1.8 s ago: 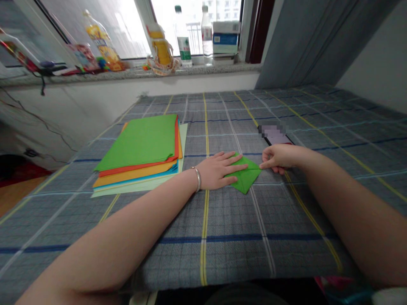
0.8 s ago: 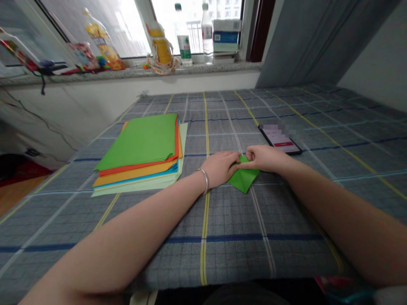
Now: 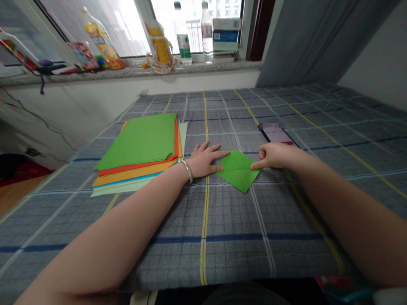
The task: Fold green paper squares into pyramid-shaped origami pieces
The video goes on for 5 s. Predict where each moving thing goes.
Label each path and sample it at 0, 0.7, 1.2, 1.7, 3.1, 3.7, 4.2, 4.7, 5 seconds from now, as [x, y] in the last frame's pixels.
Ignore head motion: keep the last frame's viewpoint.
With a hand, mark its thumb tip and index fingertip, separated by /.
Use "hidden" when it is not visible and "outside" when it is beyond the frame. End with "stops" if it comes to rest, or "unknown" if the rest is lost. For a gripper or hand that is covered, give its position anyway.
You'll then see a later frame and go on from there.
folded green origami paper: [238, 170] [238, 169] [239, 169] [239, 168] [235, 141] [233, 138] [234, 149] [235, 168] [236, 168]
left hand: [221, 169]/[229, 152] [212, 169]/[223, 157] [222, 163]/[224, 157] [222, 156]/[224, 152] [227, 162]/[235, 152] [217, 144]/[226, 140] [219, 143]/[221, 136] [221, 157]/[221, 155] [222, 159]/[223, 152]
right hand: [250, 169]/[263, 161] [258, 167]/[267, 163] [244, 160]/[254, 162] [242, 156]/[251, 159] [247, 147]/[245, 155] [240, 149]/[247, 139] [248, 139]/[249, 140] [245, 157]/[251, 161] [246, 157]/[251, 161]

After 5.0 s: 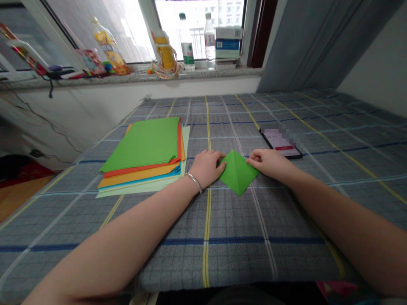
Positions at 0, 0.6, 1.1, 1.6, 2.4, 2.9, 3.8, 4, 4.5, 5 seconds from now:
folded green origami paper: [238, 171] [239, 173] [240, 173] [236, 164] stops
left hand: [224, 163]/[225, 156] [228, 166]/[236, 160] [233, 193]/[239, 168] [233, 174]/[235, 170] [229, 175]/[224, 178] [226, 165]/[219, 171] [217, 171]/[214, 171] [217, 172]/[213, 171] [215, 170]/[210, 175] [214, 171]/[209, 175]
right hand: [247, 161]/[253, 165] [247, 161]/[253, 165] [248, 163]/[249, 162] [241, 169]/[240, 170] [242, 171]/[250, 178] [240, 160]/[247, 165] [238, 160]/[242, 161] stops

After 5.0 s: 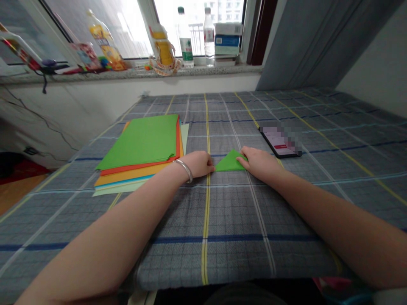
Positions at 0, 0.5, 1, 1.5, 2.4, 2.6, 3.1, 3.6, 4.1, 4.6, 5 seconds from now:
folded green origami paper: [232, 161] [232, 162] [232, 162] [237, 163] [241, 163] [241, 163] [241, 162] [241, 163] [238, 162] stops
left hand: [213, 169]/[207, 173] [210, 169]/[210, 172] [212, 169]/[210, 173] [236, 169]/[239, 154] [237, 167]/[239, 155] [237, 165]/[239, 155] [237, 166]/[239, 154] [237, 166]/[238, 154] [236, 164]/[238, 154] [236, 167]/[238, 154] [221, 167]/[230, 155]
right hand: [238, 158]/[242, 159] [239, 159]/[242, 158] [239, 159]/[241, 156] [239, 158]/[242, 157] [251, 166]/[262, 171] [251, 167]/[263, 171] [254, 168]/[264, 171] [251, 162]/[258, 162] [239, 167]/[249, 165] [237, 169]/[251, 164] [249, 170]/[261, 165]

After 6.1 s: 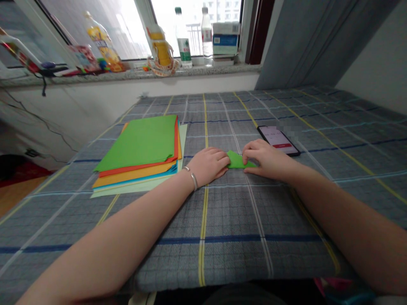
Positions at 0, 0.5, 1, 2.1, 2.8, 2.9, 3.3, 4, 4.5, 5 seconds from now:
folded green origami paper: [235, 160] [239, 157] [233, 154] [229, 146] [231, 156] [230, 156] [230, 156] [231, 152] [233, 147] [231, 152]
left hand: [228, 169]/[227, 164] [229, 160]/[227, 160] [228, 157]/[227, 156] [220, 150]/[219, 150] [229, 160]/[222, 158] [229, 160]/[220, 158] [225, 160]/[218, 157] [223, 158]/[209, 154] [218, 149]/[211, 145] [220, 152]/[218, 153]
right hand: [246, 169]/[246, 166] [234, 160]/[235, 162] [239, 159]/[240, 161] [237, 158]/[239, 151] [236, 160]/[239, 160] [237, 159]/[239, 160] [238, 159]/[241, 160] [242, 156]/[245, 157] [248, 150]/[251, 151] [243, 155]/[247, 156]

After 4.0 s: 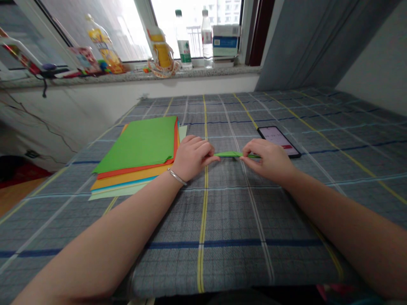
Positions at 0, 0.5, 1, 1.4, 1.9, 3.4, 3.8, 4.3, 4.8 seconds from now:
folded green origami paper: [231, 154] [233, 148] [231, 154] [228, 149] [225, 148] [227, 149] [228, 149] [235, 154] [235, 158]
left hand: [223, 160]/[209, 156] [218, 151]/[211, 147] [220, 154]/[218, 154] [204, 147]/[211, 145] [208, 143]/[205, 135] [235, 160]/[228, 133] [235, 159]/[226, 131] [231, 160]/[232, 136] [228, 166]/[236, 142]
right hand: [242, 158]/[245, 159] [248, 152]/[251, 153] [243, 157]/[247, 158] [248, 153]/[254, 154] [242, 156]/[251, 157] [233, 167]/[229, 140] [232, 165]/[231, 135] [240, 160]/[231, 140] [242, 151]/[232, 147]

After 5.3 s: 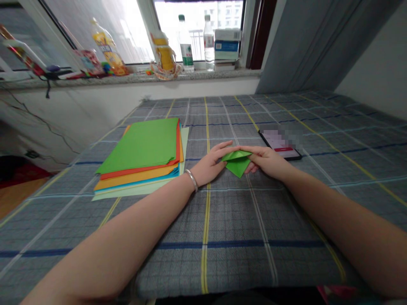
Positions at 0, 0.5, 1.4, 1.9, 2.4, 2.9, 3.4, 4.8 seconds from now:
folded green origami paper: [237, 162] [237, 164] [238, 165] [239, 166] [239, 165] [237, 164] [231, 156] [230, 155]
left hand: [225, 164]/[241, 148] [222, 168]/[239, 158] [225, 170]/[237, 166] [229, 171]/[237, 168] [234, 173]/[235, 167] [231, 170]/[225, 172] [227, 161]/[222, 145] [223, 145]/[220, 159]
right hand: [245, 156]/[234, 148] [247, 161]/[234, 156] [237, 172]/[235, 160] [234, 177]/[233, 159] [234, 177]/[241, 166] [234, 177]/[250, 171] [237, 170]/[243, 157] [234, 166]/[239, 168]

